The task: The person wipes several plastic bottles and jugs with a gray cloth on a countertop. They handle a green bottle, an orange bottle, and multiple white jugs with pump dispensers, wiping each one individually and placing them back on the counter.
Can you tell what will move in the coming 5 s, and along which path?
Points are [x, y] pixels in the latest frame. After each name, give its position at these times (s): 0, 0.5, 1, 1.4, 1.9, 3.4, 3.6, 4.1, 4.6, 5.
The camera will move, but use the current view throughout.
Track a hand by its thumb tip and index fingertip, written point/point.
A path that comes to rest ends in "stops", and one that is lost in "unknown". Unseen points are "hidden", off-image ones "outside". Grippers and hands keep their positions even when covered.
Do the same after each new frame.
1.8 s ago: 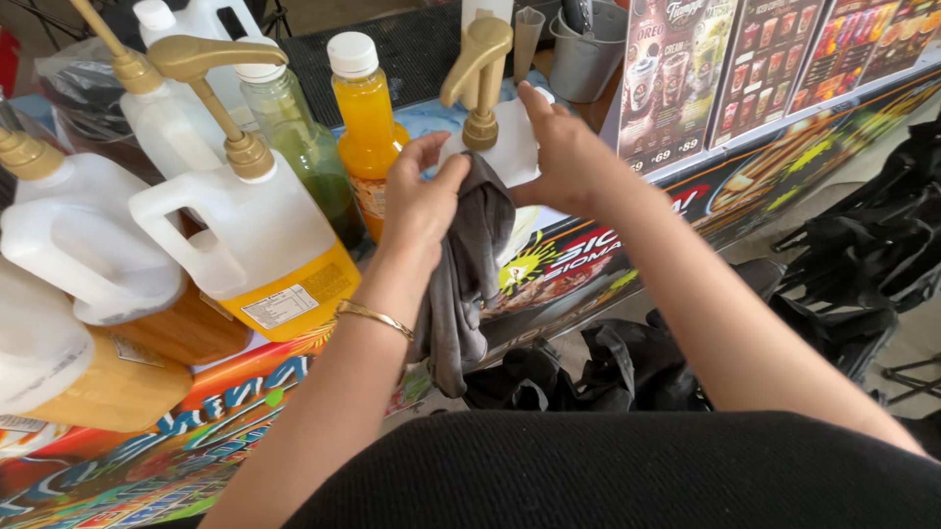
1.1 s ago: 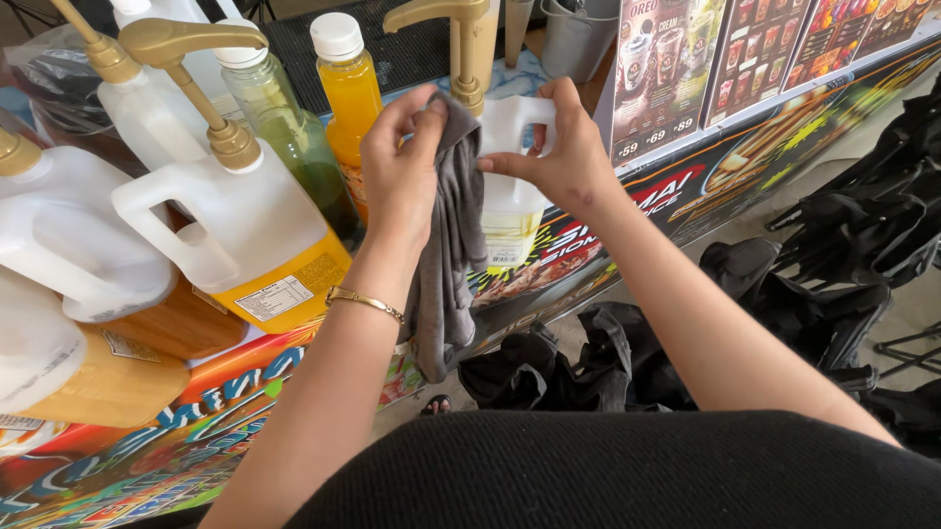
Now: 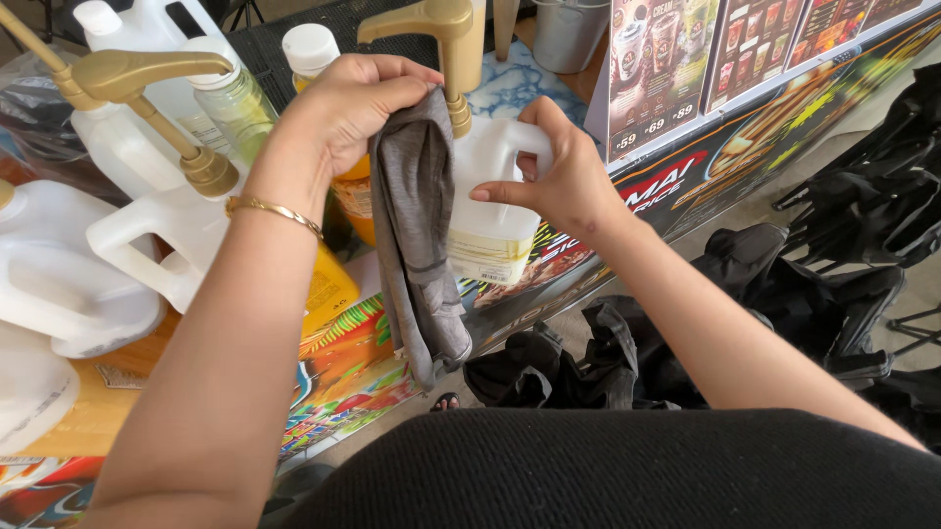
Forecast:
gray cloth: [419, 235] [418, 247] [422, 234] [438, 253] [450, 302] [441, 288] [451, 289] [472, 295] [445, 280] [406, 294]
white jug with gold pump and pale yellow label: [493, 198] [485, 188] [491, 191] [477, 189] [483, 202] [470, 178] [459, 179] [450, 184] [462, 185] [468, 221]
left hand: [428, 85]/[440, 83] [478, 109]/[502, 110] [430, 83]/[440, 79] [447, 132]/[437, 98] [466, 121]/[456, 107] [457, 207]/[443, 204] [436, 229]/[446, 230] [471, 266]/[473, 217] [400, 181]/[425, 187] [426, 167]/[422, 134]
right hand: [474, 198]/[519, 143] [509, 189]/[505, 123] [482, 200]/[517, 127] [445, 205]/[516, 163] [465, 213]/[508, 186] [476, 185]/[512, 125] [486, 184]/[508, 138] [480, 191]/[502, 141] [475, 192]/[501, 138] [457, 207]/[490, 150]

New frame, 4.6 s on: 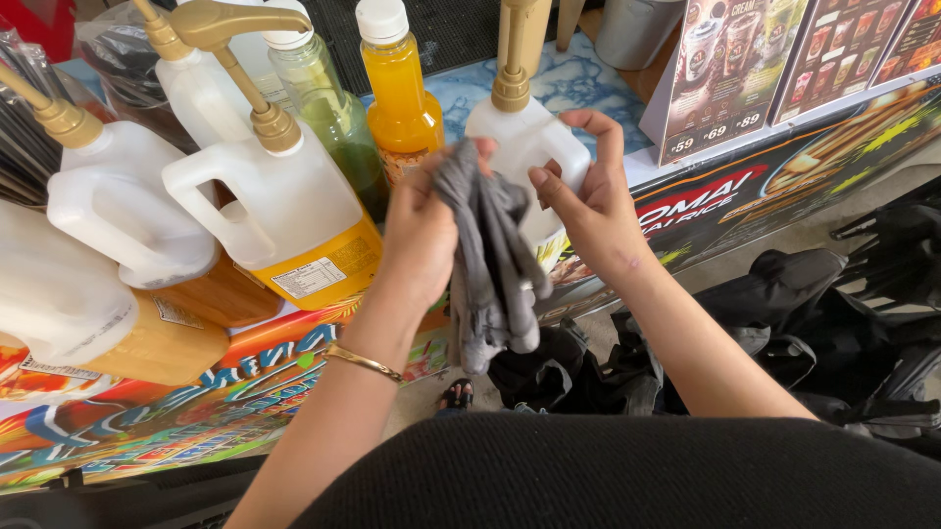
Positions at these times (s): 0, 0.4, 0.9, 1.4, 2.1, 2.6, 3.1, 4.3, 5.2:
gray cloth: [490, 257] [449, 266] [477, 275] [460, 280] [452, 264] [469, 268] [433, 248] [433, 245] [456, 238]
white jug with gold pump and pale yellow label: [519, 166] [520, 203] [510, 215] [509, 209] [511, 203] [513, 193] [512, 183] [521, 194] [518, 191]
left hand: [460, 153]/[483, 162] [487, 142]/[487, 109] [487, 146]/[489, 119] [467, 157]/[483, 126] [472, 138]/[495, 115] [495, 116]/[487, 105] [473, 110]/[490, 96] [486, 112]/[502, 111] [478, 110]/[489, 90]
right hand: [532, 174]/[566, 123] [512, 186]/[552, 135] [475, 232]/[541, 154] [489, 236]/[537, 160] [515, 226]/[533, 145] [498, 215]/[521, 135] [533, 183]/[515, 108] [542, 201]/[520, 128] [517, 163]/[519, 115]

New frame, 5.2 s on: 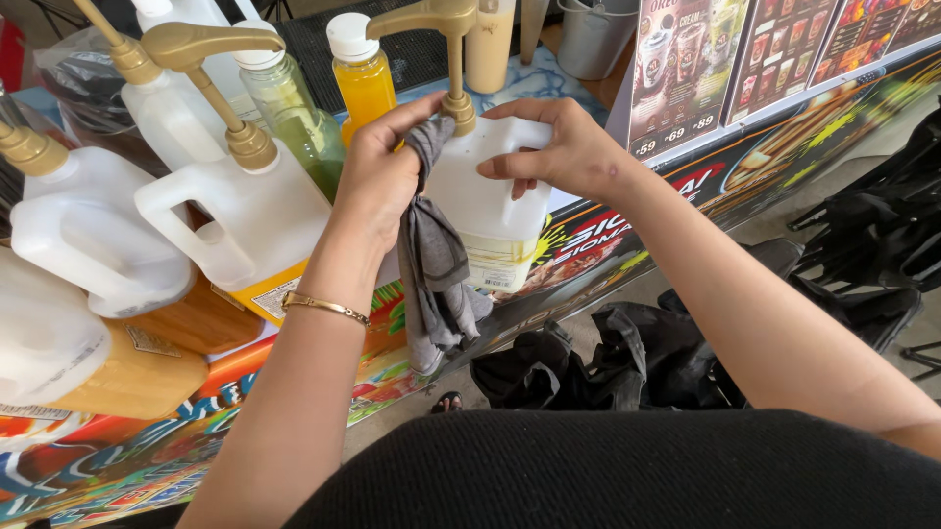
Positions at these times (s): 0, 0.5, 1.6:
gray cloth: [434, 250] [410, 257] [441, 283]
white jug with gold pump and pale yellow label: [490, 198] [473, 212] [485, 206]
left hand: [443, 124]/[452, 104] [422, 119]/[430, 107] [435, 165]/[386, 128]
right hand: [485, 172]/[483, 125] [464, 195]/[470, 141] [475, 192]/[485, 142]

